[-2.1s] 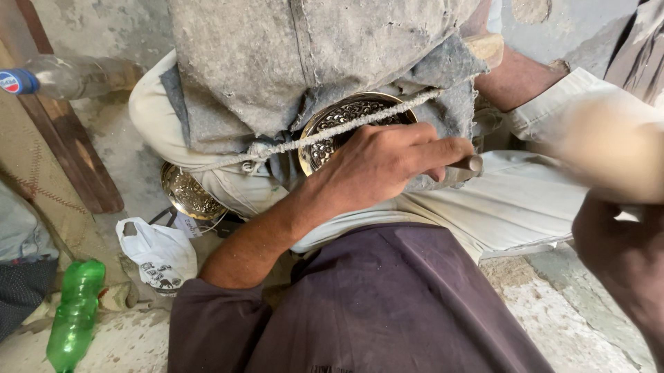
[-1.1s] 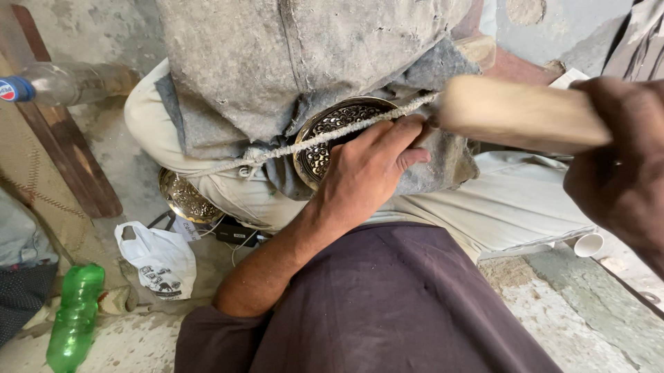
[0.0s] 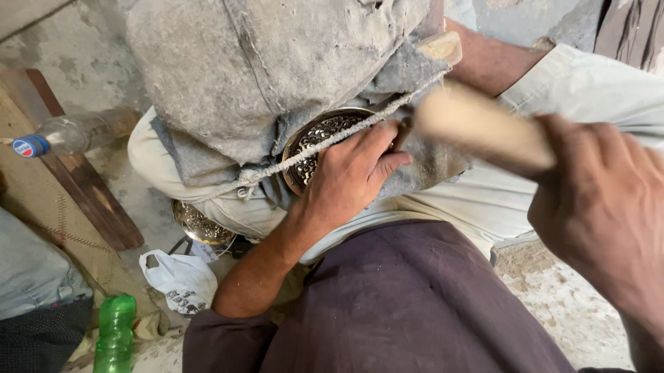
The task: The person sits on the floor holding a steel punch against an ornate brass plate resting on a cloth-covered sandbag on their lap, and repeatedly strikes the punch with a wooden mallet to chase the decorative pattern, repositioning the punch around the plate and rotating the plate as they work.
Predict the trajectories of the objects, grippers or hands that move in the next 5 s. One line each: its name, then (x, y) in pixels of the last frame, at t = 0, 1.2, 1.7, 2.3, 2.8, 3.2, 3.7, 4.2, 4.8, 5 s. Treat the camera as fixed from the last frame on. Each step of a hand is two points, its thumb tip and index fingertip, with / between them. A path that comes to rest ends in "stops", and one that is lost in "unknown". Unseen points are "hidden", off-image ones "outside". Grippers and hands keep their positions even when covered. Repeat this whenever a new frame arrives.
wooden mallet: (490, 133) (599, 193) (506, 177) (485, 145) (501, 114) (544, 105) (537, 51) (525, 55) (511, 81) (518, 86)
steel punch: (402, 133) (436, 178) (431, 179) (409, 155) (397, 141) (332, 158) (376, 131) (379, 132) (382, 141) (384, 142)
left hand: (408, 162)/(395, 129) (402, 172)/(438, 171) (404, 175)/(435, 169) (404, 178)/(406, 147) (398, 168)/(384, 149) (359, 175)/(340, 148) (387, 161)/(370, 134) (389, 163)/(373, 142) (386, 170)/(375, 144) (386, 172)/(378, 144)
right hand: (562, 166)/(557, 125) (553, 203)/(562, 184) (548, 192)/(549, 168) (532, 172)/(535, 131) (533, 143)/(532, 101) (539, 160)/(562, 122) (540, 110)/(561, 52) (530, 104)/(540, 51) (526, 133)/(536, 81) (533, 128)/(541, 94)

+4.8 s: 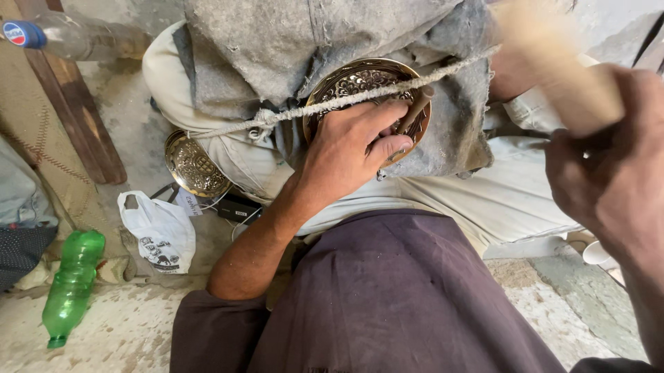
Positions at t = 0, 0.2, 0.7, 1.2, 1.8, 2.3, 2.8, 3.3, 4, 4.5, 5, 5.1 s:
wooden mallet: (565, 73) (569, 82) (468, 102) outside outside outside (477, 10) (500, 38) (635, 18) (518, 74) (576, 68) (551, 68)
steel punch: (414, 111) (416, 113) (305, 124) (260, 133) (376, 77) (386, 78) (393, 82) (402, 90) (410, 91) (408, 96) (401, 115) (406, 104)
ornate brass plate: (365, 97) (365, 97) (366, 116) (366, 104) stops
left hand: (410, 143)/(405, 113) (410, 146)/(409, 113) (337, 145)/(326, 132) (294, 144)/(273, 128) (401, 94)/(377, 54) (407, 95)/(390, 66) (411, 101)/(393, 67) (417, 110)/(399, 77) (422, 117)/(407, 79) (419, 120)/(405, 74) (407, 140)/(397, 116) (413, 135)/(399, 113)
right hand: (566, 131)/(592, 78) (573, 129)/(590, 94) (448, 154)/(479, 118) (452, 81)/(496, 47) (623, 40)/outside (627, 12)/outside (591, 12)/outside (602, 48)/(585, 16) (610, 88)/(596, 50) (615, 100)/(602, 58) (617, 113)/(606, 64) (611, 111)/(599, 61)

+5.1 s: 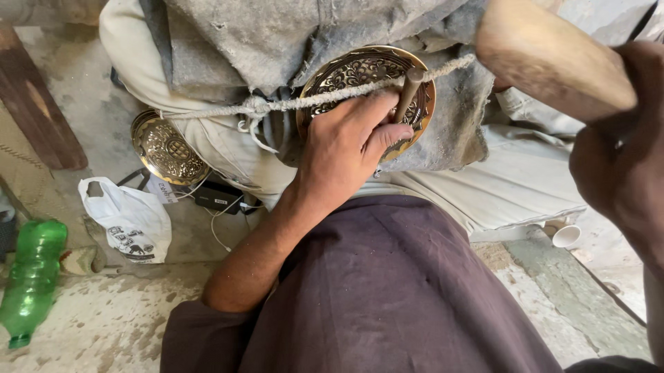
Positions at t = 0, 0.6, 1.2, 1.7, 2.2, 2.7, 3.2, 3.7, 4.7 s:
wooden mallet: (558, 64) (606, 54) (617, 80) (519, 103) (505, 124) (533, 130) (537, 155) (511, 149) (606, 65)
steel punch: (407, 95) (416, 97) (417, 107) (420, 113) (418, 124) (420, 126) (418, 134) (403, 164) (416, 94)
left hand: (413, 130)/(399, 105) (414, 134)/(402, 110) (413, 142)/(403, 118) (408, 150)/(407, 122) (402, 152)/(410, 122) (392, 155)/(404, 128) (389, 158)/(403, 133) (382, 168)/(392, 150) (422, 125)/(417, 96)
right hand: (613, 112)/(610, 61) (595, 100)/(591, 70) (581, 117)/(588, 63) (571, 146)/(579, 96) (565, 159)/(570, 129) (538, 186)/(544, 151) (512, 195)/(545, 165) (488, 189)/(514, 160) (553, 122)/(603, 81)

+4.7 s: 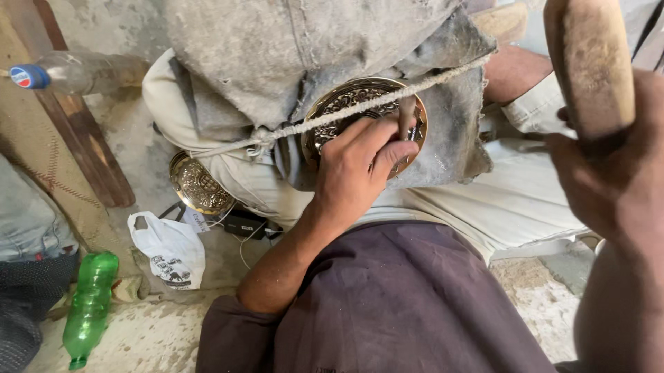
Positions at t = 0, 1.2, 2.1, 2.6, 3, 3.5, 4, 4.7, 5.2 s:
wooden mallet: (591, 73) (504, 67) (501, 96) (569, 88) (558, 97) (529, 109) (538, 120) (486, 141) (485, 169)
steel punch: (406, 117) (410, 112) (414, 126) (417, 124) (419, 128) (420, 132) (420, 138) (418, 148) (405, 154)
left hand: (414, 145)/(407, 119) (415, 145)/(405, 122) (416, 154)/(407, 130) (412, 159)/(407, 130) (410, 162)/(407, 138) (405, 164)/(404, 142) (399, 167)/(405, 144) (397, 171)/(405, 150) (381, 175)/(387, 154)
right hand: (549, 130)/(592, 87) (590, 89)/(584, 36) (599, 110)/(598, 60) (583, 123)/(570, 107) (573, 136)/(559, 128) (555, 140)/(552, 125) (522, 154)/(552, 115) (511, 172)/(535, 141) (489, 189)/(506, 161)

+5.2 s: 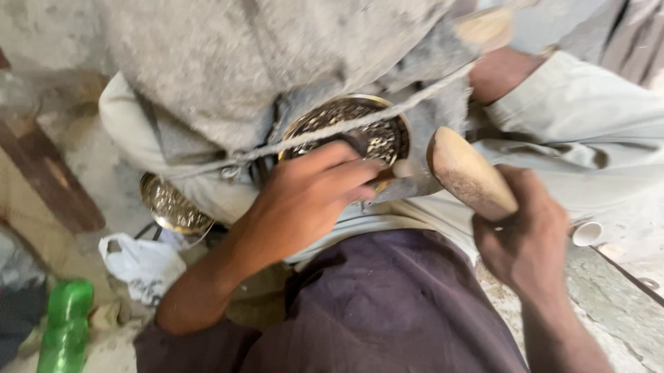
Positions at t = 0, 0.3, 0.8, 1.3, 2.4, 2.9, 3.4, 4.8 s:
wooden mallet: (473, 176) (416, 137) (433, 54) (619, 36) (491, 86) (483, 89) (489, 94) (493, 127)
steel punch: (392, 171) (237, 163) (230, 177) (388, 111) (395, 121) (397, 128) (398, 132) (405, 146)
ornate brass plate: (348, 135) (346, 153) (339, 137) stops
left hand: (369, 194)/(373, 172) (261, 179)/(243, 161) (262, 184)/(247, 174) (404, 143)/(391, 123) (401, 152)/(392, 133) (398, 158)/(388, 137) (397, 165)/(386, 149) (393, 179)/(392, 157)
right hand: (478, 197)/(493, 168) (409, 189)/(433, 149) (422, 130)/(452, 83) (537, 129)/(598, 80) (591, 100)/(597, 57) (581, 104)/(578, 58) (571, 115)/(575, 66) (550, 149)/(539, 126)

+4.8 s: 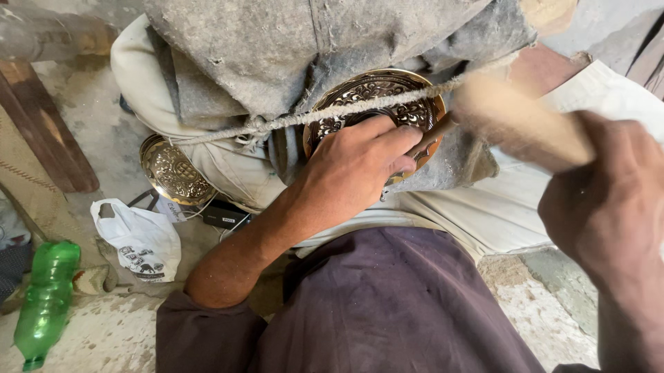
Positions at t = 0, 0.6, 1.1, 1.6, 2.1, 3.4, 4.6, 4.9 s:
wooden mallet: (527, 124) (517, 134) (591, 153) (513, 168) (510, 150) outside (535, 93) (617, 75)
steel punch: (433, 135) (432, 143) (434, 148) (430, 155) (272, 135) (432, 104) (432, 121) (436, 122)
left hand: (415, 168)/(417, 145) (407, 172)/(413, 151) (398, 168)/(411, 155) (391, 168)/(408, 157) (296, 162)/(288, 139) (434, 141)/(427, 113) (429, 155)/(425, 124) (426, 159)/(428, 127)
right hand: (585, 153)/(579, 128) (551, 165)/(579, 142) (527, 188)/(563, 160) (520, 208)/(547, 200) (457, 194)/(491, 170) (589, 123)/(617, 78) (600, 130)/(596, 96) (589, 135)/(593, 102)

